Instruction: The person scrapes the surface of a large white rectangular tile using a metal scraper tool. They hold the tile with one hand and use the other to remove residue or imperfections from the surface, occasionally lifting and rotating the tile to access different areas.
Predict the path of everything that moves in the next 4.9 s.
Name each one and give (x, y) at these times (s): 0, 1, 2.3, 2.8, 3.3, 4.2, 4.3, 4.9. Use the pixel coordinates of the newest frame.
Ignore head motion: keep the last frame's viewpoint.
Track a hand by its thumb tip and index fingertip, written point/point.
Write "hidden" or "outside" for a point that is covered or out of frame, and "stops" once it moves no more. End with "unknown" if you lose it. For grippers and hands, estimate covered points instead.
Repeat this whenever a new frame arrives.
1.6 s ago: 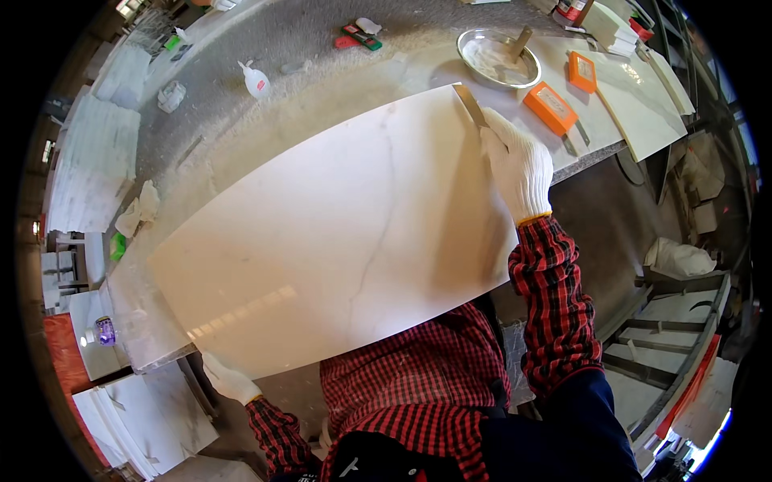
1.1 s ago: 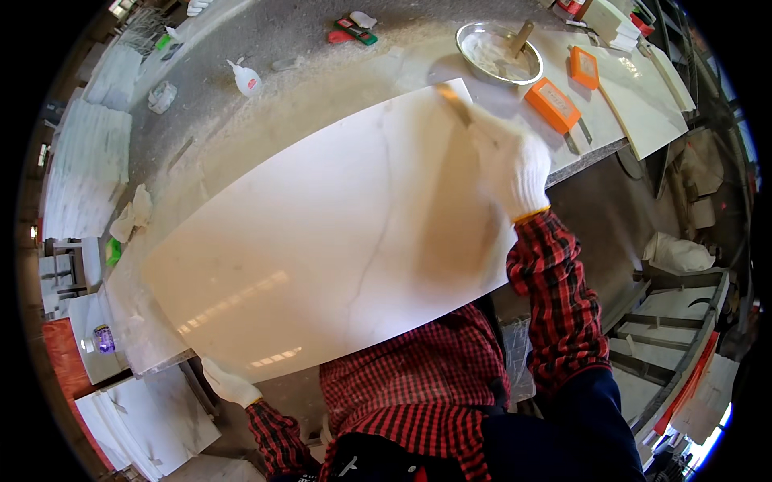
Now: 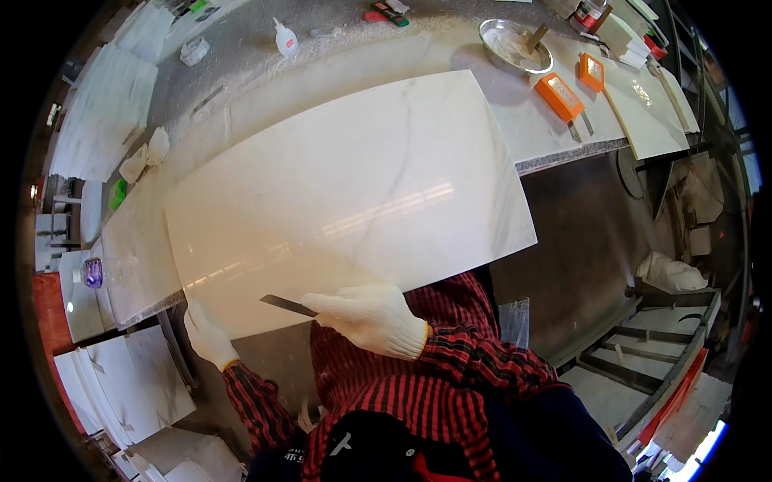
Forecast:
large white marble tile: (350, 193) (340, 200) (340, 200) (340, 200) (331, 205) (326, 192) (325, 191) (328, 197)
flat metal scraper blade: (291, 306) (263, 351) (301, 350) (311, 345) (372, 98) (304, 94) (301, 94) (312, 116)
left hand: (191, 304)/(194, 303) (241, 349)/(253, 331) (309, 366)/(302, 351) (306, 353)/(302, 349) (322, 294)/(340, 284) (335, 281)/(356, 275) (336, 281)/(355, 274) (326, 282)/(340, 259)
right hand: (327, 314)/(313, 301) (295, 362)/(271, 341) (324, 356)/(324, 348) (336, 341)/(326, 334) (393, 112)/(396, 102) (324, 90)/(344, 94) (321, 92)/(339, 96) (335, 109)/(352, 115)

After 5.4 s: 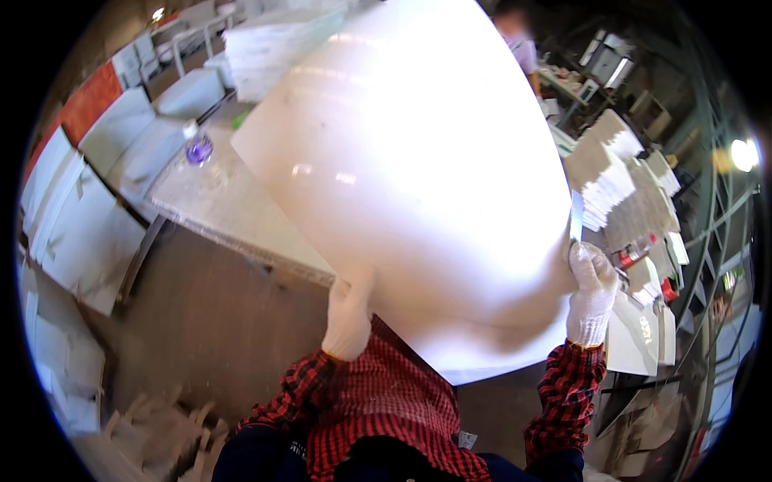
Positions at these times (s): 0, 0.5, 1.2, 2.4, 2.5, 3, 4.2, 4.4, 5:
large white marble tile: (422, 181) (478, 166) (435, 271) (423, 291) (441, 281) (429, 286) (411, 312) stops
flat metal scraper blade: (577, 219) (530, 295) (393, 370) (558, 307) (552, 270) (551, 268) (546, 377) hidden hidden
left hand: (364, 269)/(375, 270) (399, 98)/(384, 103) (432, 204)/(422, 204) (425, 221)/(418, 205) (428, 221)/(419, 201) (244, 297)/(240, 293) (259, 249)/(267, 261) (259, 247)/(266, 258) (236, 291)/(246, 298)
right hand: (581, 248)/(568, 257) (528, 304)/(517, 305) (407, 368)/(390, 368) (552, 314)/(546, 314) (548, 274)/(541, 279) (548, 271)/(538, 273) (543, 378)/(531, 374) (545, 388)/(538, 385) (556, 384)/(552, 380)

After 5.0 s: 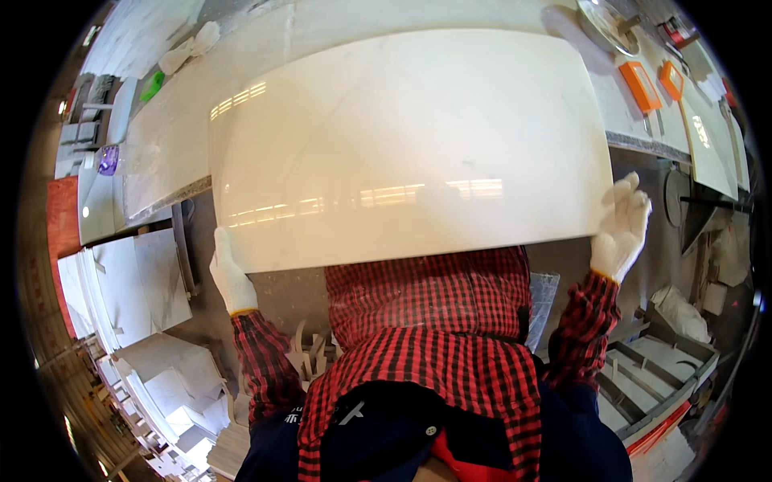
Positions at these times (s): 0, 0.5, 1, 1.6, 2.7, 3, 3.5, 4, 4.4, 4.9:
large white marble tile: (413, 142) (410, 102) (434, 101) (426, 110) stops
flat metal scraper blade: hidden hidden hidden hidden (614, 232) (605, 223) (578, 184) (575, 184) (591, 189) (598, 193)
left hand: (217, 231)/(235, 227) (210, 193)/(222, 192) (347, 147)/(322, 103) (584, 263)/(613, 222) (528, 257)/(553, 193) (511, 278)/(538, 234) (509, 258)/(532, 220) (485, 259)/(508, 212) (533, 278)/(559, 234) (543, 251)/(566, 202)
right hand: (647, 206)/(641, 200) (643, 172)/(633, 162) (628, 205)/(620, 198) (637, 253)/(631, 245) (606, 234)/(594, 243) (594, 234)/(584, 230) (580, 214)/(582, 197) (580, 215)/(585, 193) (594, 218)/(600, 198) (599, 221)/(605, 202)

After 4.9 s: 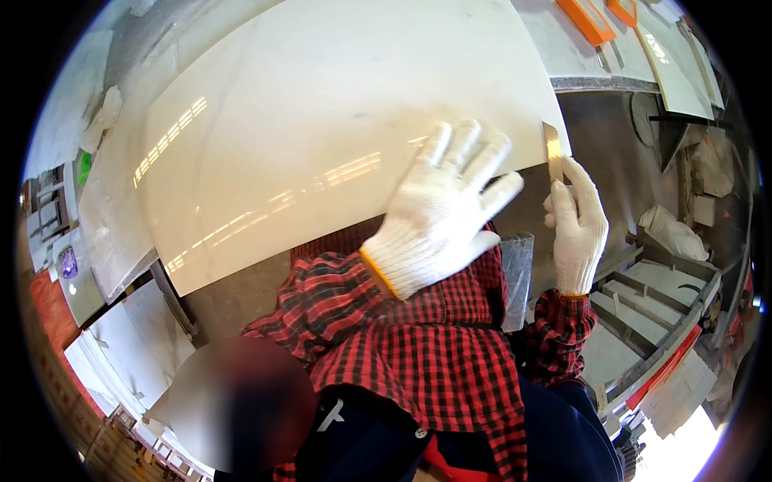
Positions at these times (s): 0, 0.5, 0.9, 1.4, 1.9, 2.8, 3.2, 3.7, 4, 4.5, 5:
flat metal scraper blade: (554, 153) (564, 151) (554, 149) (547, 145) (545, 142) (553, 144) (551, 138) (549, 137) (570, 141) (575, 150) (578, 148)
left hand: (498, 235)/(515, 175) (466, 211)/(454, 126) (434, 212)/(400, 123) (458, 282)/(465, 202) (353, 279)/(313, 214) (406, 296)/(410, 232) (378, 298)/(375, 277) (417, 295)/(420, 243) (386, 207)/(364, 127) (532, 253)/(551, 187) (465, 130)/(453, 57)
right hand: (560, 186)/(564, 161) (570, 184)/(573, 160) (561, 181)/(564, 155) (555, 180)/(557, 154) (554, 176)/(557, 150) (559, 177)/(562, 151) (559, 173)/(562, 147) (559, 172)/(560, 146) (576, 174)/(578, 150) (579, 181)/(584, 160) (581, 177)/(585, 157)

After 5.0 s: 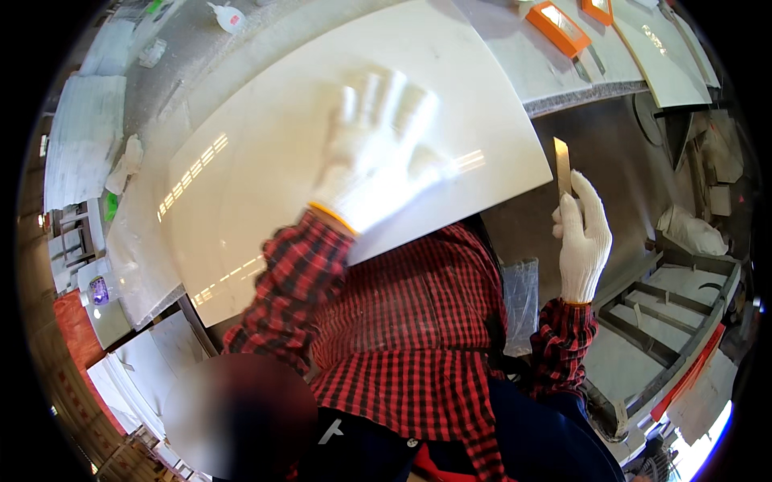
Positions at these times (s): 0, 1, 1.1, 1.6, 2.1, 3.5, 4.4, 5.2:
flat metal scraper blade: (563, 167) (561, 161) (560, 161) (574, 173) (581, 183) (572, 137) (556, 111) (550, 135)
left hand: (446, 169)/(428, 100) (355, 104)/(312, 61) (412, 100)/(375, 47) (493, 120)/(485, 61) (472, 59)/(456, 18) (296, 275)/(290, 247) (400, 288)/(402, 239) (405, 277)/(399, 247)
right hand: (569, 197)/(572, 175) (567, 194)/(571, 170) (568, 194)/(572, 171) (577, 204)/(582, 183) (584, 210)/(589, 190) (574, 171)/(567, 150) (562, 145)/(555, 124) (552, 164)/(550, 143)

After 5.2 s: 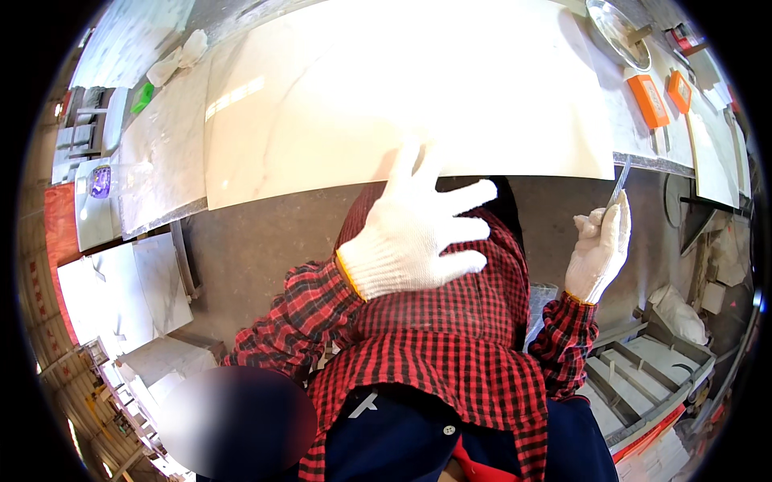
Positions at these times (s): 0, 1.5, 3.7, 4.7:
flat metal scraper blade: (619, 184) (427, 221) (603, 86) (600, 89)
left hand: (475, 262)/(477, 232) (455, 271)/(453, 260) (451, 248)/(440, 236) (405, 241)/(406, 192)
right hand: (615, 208)/(614, 190) (452, 246)/(448, 221) (603, 115)/(612, 101) (606, 120)/(609, 104)

